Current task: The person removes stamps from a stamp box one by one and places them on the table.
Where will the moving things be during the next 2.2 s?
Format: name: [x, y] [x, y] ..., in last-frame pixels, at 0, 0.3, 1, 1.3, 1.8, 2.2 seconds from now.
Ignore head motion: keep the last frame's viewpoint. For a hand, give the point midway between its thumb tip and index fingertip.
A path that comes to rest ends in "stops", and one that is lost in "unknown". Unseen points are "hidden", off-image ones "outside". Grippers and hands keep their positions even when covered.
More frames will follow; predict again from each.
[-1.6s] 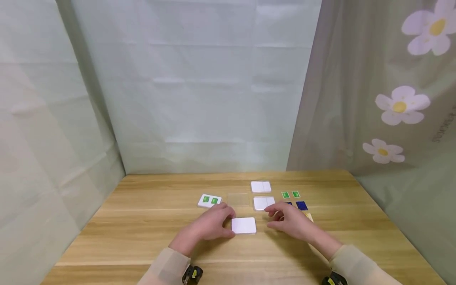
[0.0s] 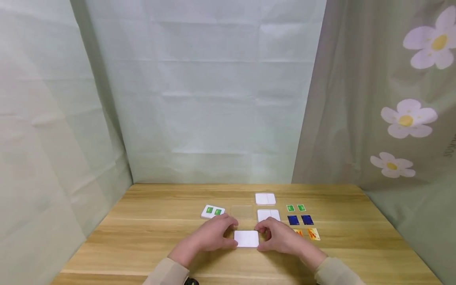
left hand: [230, 238] [229, 224] [233, 210] stops

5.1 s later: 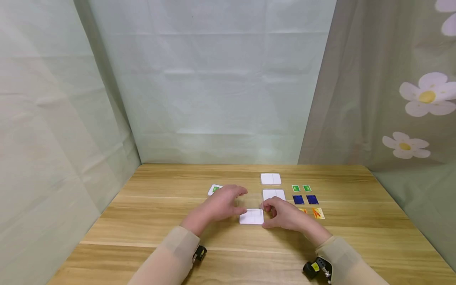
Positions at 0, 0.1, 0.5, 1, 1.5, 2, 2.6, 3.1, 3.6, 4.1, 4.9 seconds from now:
clear plastic lid: [249, 203] [250, 204] [251, 211] [251, 214] stops
left hand: [239, 202] [239, 204] [239, 212] [240, 216] stops

